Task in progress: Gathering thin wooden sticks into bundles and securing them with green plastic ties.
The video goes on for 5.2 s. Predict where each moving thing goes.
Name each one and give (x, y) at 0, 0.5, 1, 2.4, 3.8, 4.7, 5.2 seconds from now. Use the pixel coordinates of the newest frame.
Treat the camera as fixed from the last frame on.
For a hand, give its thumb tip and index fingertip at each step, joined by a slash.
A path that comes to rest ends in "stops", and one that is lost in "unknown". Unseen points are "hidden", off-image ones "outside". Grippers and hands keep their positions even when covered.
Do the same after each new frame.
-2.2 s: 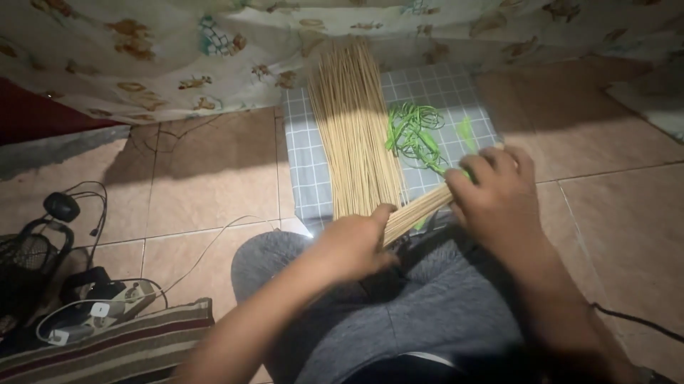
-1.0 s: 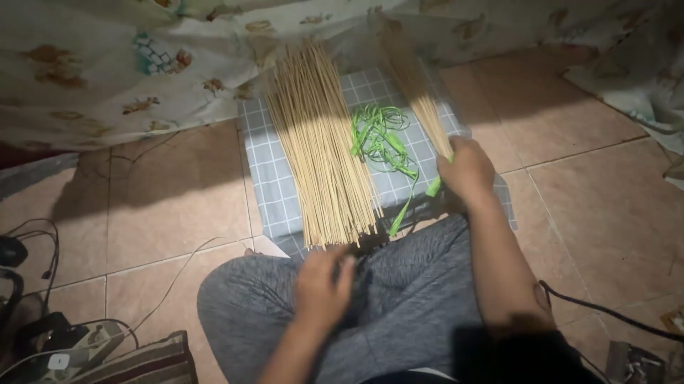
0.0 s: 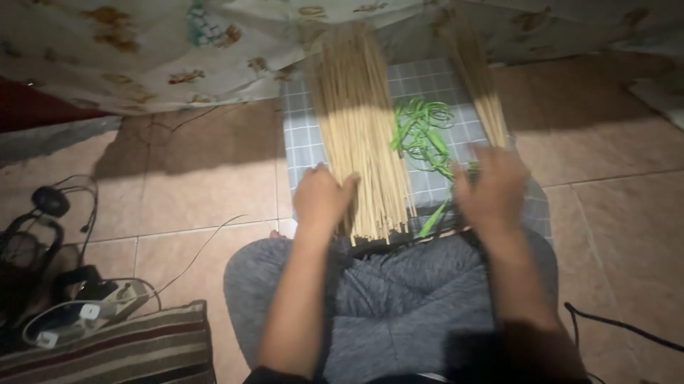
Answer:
bunch of thin wooden sticks: hidden hidden (327, 147) (354, 113) (325, 111) (297, 103) (314, 120)
left hand: (354, 179)/(324, 175) (351, 183)/(318, 154) (354, 181)/(315, 159) (367, 194)/(364, 176) (341, 161)/(336, 164) (331, 153)/(334, 161) (348, 169)/(359, 172)
right hand: (454, 170)/(470, 148) (401, 190)/(406, 176) (399, 193)/(402, 177) (363, 145)/(361, 130) (272, 154)/(287, 133) (378, 197)/(383, 179) (392, 210)/(399, 181)

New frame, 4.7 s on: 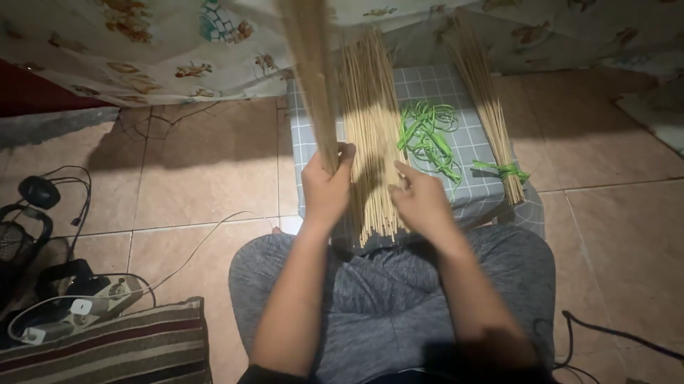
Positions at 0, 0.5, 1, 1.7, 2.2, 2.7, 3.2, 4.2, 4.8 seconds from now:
bunch of thin wooden sticks: (318, 96) (332, 114) (324, 119) (305, 122) (334, 126) (235, 126) (261, 129) (376, 124) (390, 114)
left hand: (349, 147)/(350, 156) (364, 165)/(373, 169) (370, 161)/(371, 156) (346, 156)/(357, 143) (374, 165)/(367, 164) (311, 147)/(327, 169) (347, 161)/(358, 186) (406, 204)/(403, 203) (370, 168)/(365, 173)
right hand: (390, 194)/(395, 177) (406, 207)/(412, 178) (366, 212)/(371, 189) (393, 205)/(399, 182) (373, 206)/(373, 192) (371, 208)/(371, 200) (433, 183)/(381, 178) (412, 154)/(388, 123) (335, 155)/(331, 142)

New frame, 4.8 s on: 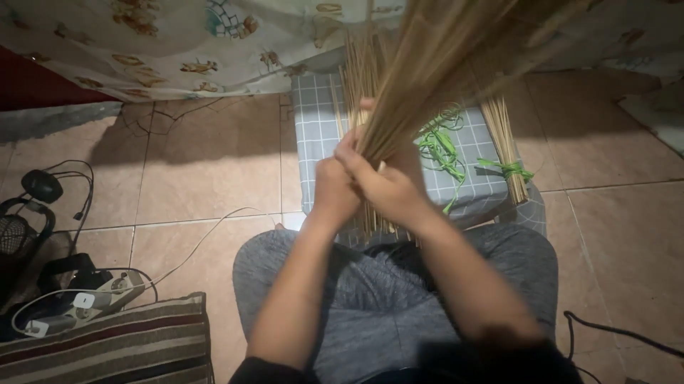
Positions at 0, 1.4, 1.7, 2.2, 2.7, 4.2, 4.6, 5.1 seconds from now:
bunch of thin wooden sticks: (395, 112) (338, 101) (330, 108) (308, 93) (298, 91) (345, 86) (334, 92) (382, 93)
left hand: (374, 166)/(368, 172) (376, 161)/(373, 161) (372, 161)/(379, 171) (346, 144)/(351, 152) (348, 146)/(350, 151) (351, 144)/(352, 149) (378, 160)/(369, 160) (360, 164)/(357, 152)
right hand: (340, 153)/(336, 140) (400, 150)/(421, 118) (413, 151)/(413, 141) (408, 208)/(417, 201) (429, 200)/(429, 192) (385, 199)/(385, 189) (359, 179)/(399, 124) (320, 133)/(328, 122)

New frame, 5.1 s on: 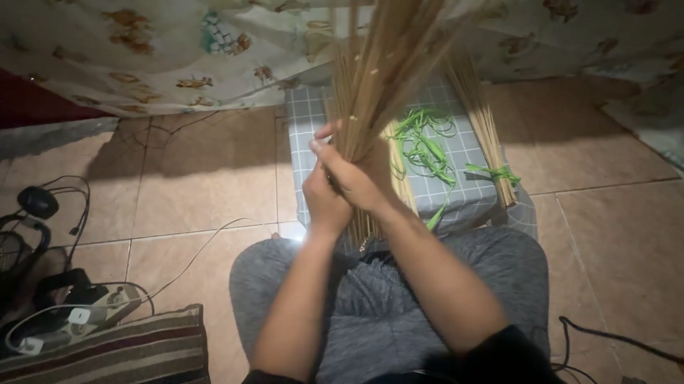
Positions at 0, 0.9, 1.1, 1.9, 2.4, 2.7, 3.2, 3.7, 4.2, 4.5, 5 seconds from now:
bunch of thin wooden sticks: (366, 107) (320, 103) (367, 113) (325, 105) (247, 137) (280, 136) (303, 115) (270, 209) (270, 232) (325, 229) (298, 205)
green plastic tie: hidden (403, 130) (399, 140) (470, 135) (397, 196) (394, 189) (390, 178) (404, 178) (414, 181) (377, 181) (350, 142)
left hand: (348, 174)/(345, 163) (368, 154)/(346, 152) (378, 176)/(372, 165) (362, 157)/(365, 153) (314, 156)/(329, 174) (356, 172)/(364, 194) (368, 201)/(333, 146) (349, 224)/(340, 216) (409, 244)/(382, 218) (417, 219)/(390, 212) (385, 162)/(360, 175)
right hand: (308, 146)/(315, 135) (403, 153)/(399, 145) (397, 159)/(392, 154) (492, 129)/(479, 124) (380, 212)/(377, 188) (359, 239)/(361, 231) (384, 217)/(392, 212) (400, 221)/(392, 187) (457, 219)/(392, 170) (468, 158)/(460, 138) (417, 217)/(403, 206)

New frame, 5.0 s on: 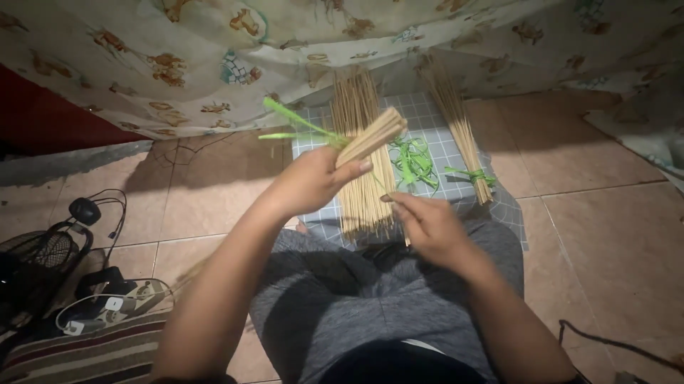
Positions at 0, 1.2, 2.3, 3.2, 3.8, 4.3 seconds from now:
bunch of thin wooden sticks: (294, 192) (326, 243) (294, 238) (270, 225) (291, 236) (263, 248)
green plastic tie: (338, 142) (387, 161) (395, 196) (407, 228) (399, 231) (376, 211)
left hand: (363, 156)/(347, 170) (391, 213)/(379, 209) (384, 249)/(369, 228) (366, 228)/(372, 218) (372, 238)/(372, 230) (356, 217)/(349, 214)
right hand: (396, 206)/(386, 199) (414, 180)/(407, 174) (400, 197)/(395, 199) (400, 170)/(399, 164) (409, 215)/(406, 213) (400, 268)/(398, 268)

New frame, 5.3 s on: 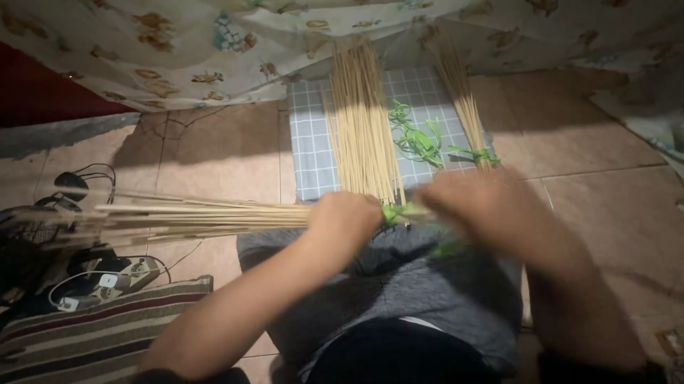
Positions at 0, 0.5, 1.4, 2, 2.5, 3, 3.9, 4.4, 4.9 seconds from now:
bunch of thin wooden sticks: (256, 218) (228, 218) (295, 227) (284, 237) (312, 267) (342, 249) (353, 237) (349, 241) (357, 231)
green plastic tie: (391, 214) (369, 192) (401, 230) (401, 246) (374, 196) (375, 173) (379, 160) (379, 170) (398, 166)
left hand: (362, 208)/(361, 216) (343, 196)/(339, 199) (368, 234)/(365, 233) (375, 244)/(368, 238) (369, 180)/(380, 186) (390, 151)/(388, 160) (373, 155)/(384, 121) (348, 152)/(382, 125) (383, 158)/(385, 150)
right hand: (428, 207)/(422, 202) (408, 258)/(399, 254) (399, 177)/(395, 181) (399, 197)/(395, 196) (410, 218)/(402, 225) (407, 170)/(400, 185) (386, 168)/(379, 164) (391, 174)/(381, 170) (390, 161)/(388, 156)

